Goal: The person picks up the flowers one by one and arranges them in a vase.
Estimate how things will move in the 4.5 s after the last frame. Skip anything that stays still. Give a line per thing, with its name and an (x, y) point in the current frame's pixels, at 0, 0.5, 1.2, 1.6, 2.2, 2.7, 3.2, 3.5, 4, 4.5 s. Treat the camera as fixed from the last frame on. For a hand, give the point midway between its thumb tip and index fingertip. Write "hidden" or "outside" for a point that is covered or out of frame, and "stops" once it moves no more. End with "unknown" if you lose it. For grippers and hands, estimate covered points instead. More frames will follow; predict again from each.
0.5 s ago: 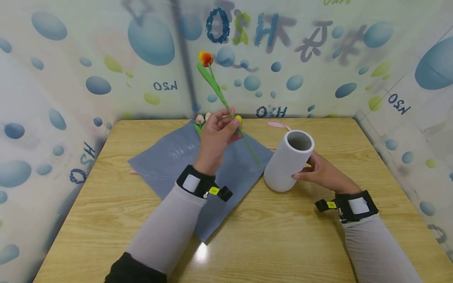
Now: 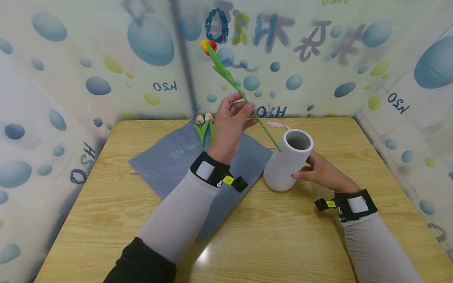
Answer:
orange-yellow tulip: (238, 89) (249, 83) (256, 88) (269, 95) (284, 105) (289, 115) (290, 118) (291, 128) (296, 141) (296, 141)
left hand: (244, 99) (256, 93) (266, 102) (275, 109) (285, 121) (288, 128) (288, 131) (288, 134) (288, 134) (270, 128)

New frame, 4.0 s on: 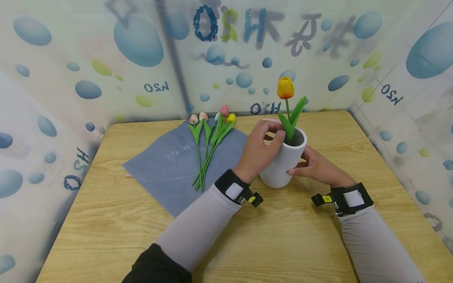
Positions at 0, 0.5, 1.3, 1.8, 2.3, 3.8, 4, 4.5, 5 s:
cream-white tulip: (197, 141) (197, 141) (197, 141) (197, 141) (197, 141) (197, 141) (197, 141) (196, 132) (199, 122)
left hand: (280, 131) (263, 126) (205, 127) (191, 130) (190, 138) (196, 147) (196, 147) (194, 139) (199, 130)

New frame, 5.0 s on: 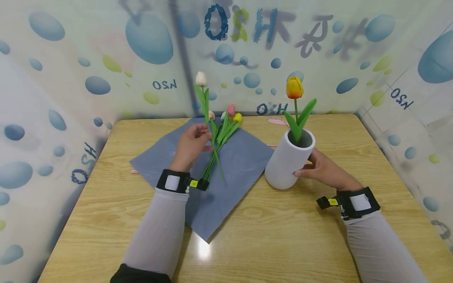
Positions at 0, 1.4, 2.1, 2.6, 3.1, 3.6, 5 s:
cream-white tulip: (207, 121) (209, 114) (212, 113) (215, 108) (221, 103) (227, 102) (261, 97)
left hand: (206, 129) (213, 123) (218, 121) (223, 114) (228, 109) (234, 107) (268, 111)

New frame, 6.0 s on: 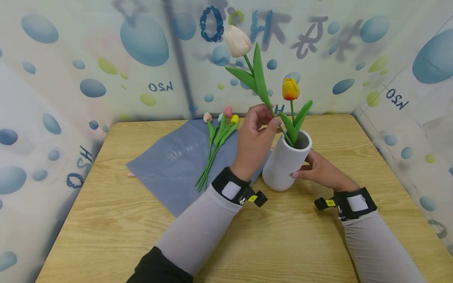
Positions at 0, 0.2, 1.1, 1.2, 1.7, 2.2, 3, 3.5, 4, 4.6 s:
cream-white tulip: (268, 105) (273, 108) (290, 126) (290, 127) (291, 131) (291, 133) (292, 141) stops
left hand: (273, 115) (276, 118) (286, 130) (286, 131) (286, 132) (284, 135) (272, 135) (237, 128) (209, 128) (212, 142)

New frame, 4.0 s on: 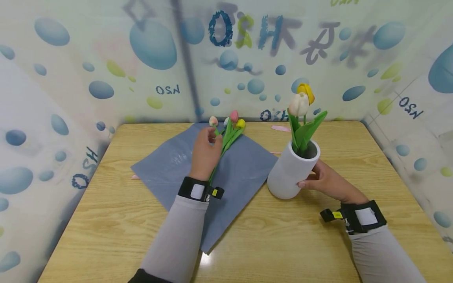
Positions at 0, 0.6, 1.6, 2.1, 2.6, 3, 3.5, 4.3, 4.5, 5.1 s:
pink tulip: (226, 138) (226, 138) (226, 138) (227, 139) (226, 138) (227, 136) (230, 128) (224, 123) (223, 123) (220, 126)
left hand: (215, 133) (217, 146) (217, 154) (217, 153) (216, 151) (218, 145) (225, 136) (226, 133) (226, 133) (223, 131)

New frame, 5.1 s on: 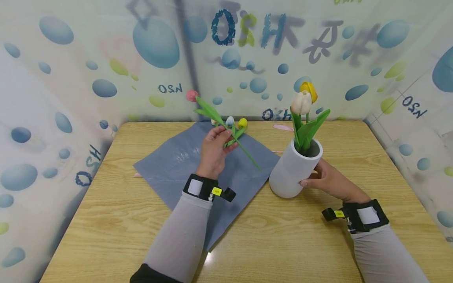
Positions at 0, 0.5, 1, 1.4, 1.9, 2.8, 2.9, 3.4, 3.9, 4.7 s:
pink tulip: (223, 124) (220, 122) (223, 120) (231, 114) (248, 107) (292, 127) (295, 130) (300, 133) (303, 140) (308, 145)
left hand: (225, 130) (222, 126) (229, 123) (239, 119) (259, 116) (291, 134) (292, 135) (297, 141) (298, 146) (298, 147)

